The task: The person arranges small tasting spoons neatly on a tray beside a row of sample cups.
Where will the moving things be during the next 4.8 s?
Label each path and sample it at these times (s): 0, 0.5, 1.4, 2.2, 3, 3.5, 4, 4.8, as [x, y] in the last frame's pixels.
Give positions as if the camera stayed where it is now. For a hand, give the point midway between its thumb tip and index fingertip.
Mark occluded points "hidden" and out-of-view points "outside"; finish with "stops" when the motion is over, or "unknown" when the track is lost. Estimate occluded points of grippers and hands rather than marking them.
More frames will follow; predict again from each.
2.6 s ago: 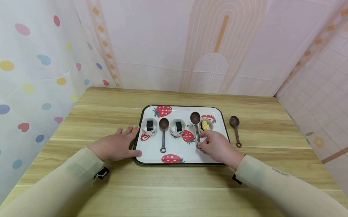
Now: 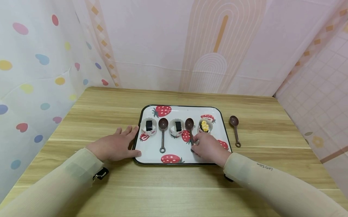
right hand: [183, 146] [183, 147] [183, 147] [183, 146] [183, 145] [183, 145] [183, 144] [188, 130]

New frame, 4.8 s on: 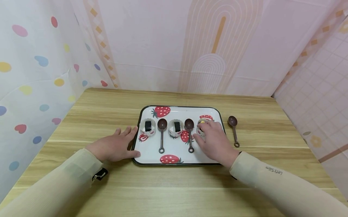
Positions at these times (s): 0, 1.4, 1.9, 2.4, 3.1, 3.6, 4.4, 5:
right hand: [187, 130] [191, 127] [193, 127] [197, 126] [204, 125] [211, 126] [223, 129] [226, 133]

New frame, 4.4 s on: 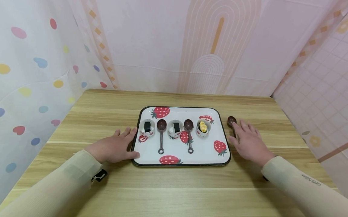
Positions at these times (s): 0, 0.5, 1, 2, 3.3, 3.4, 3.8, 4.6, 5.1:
right hand: [222, 129] [225, 134] [226, 136] [226, 144] [227, 143] [227, 143] [227, 143] [223, 141] [219, 142]

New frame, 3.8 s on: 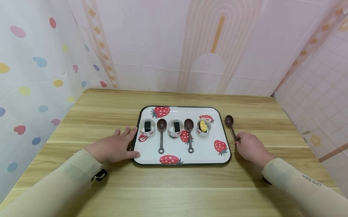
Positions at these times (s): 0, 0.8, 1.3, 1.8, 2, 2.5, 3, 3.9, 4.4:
brown plastic tasting spoon: [232, 130] [230, 127] [227, 128] [222, 131] [221, 131] [219, 133] stops
right hand: [228, 142] [223, 140] [220, 141] [215, 145] [214, 145] [213, 147] [211, 148] stops

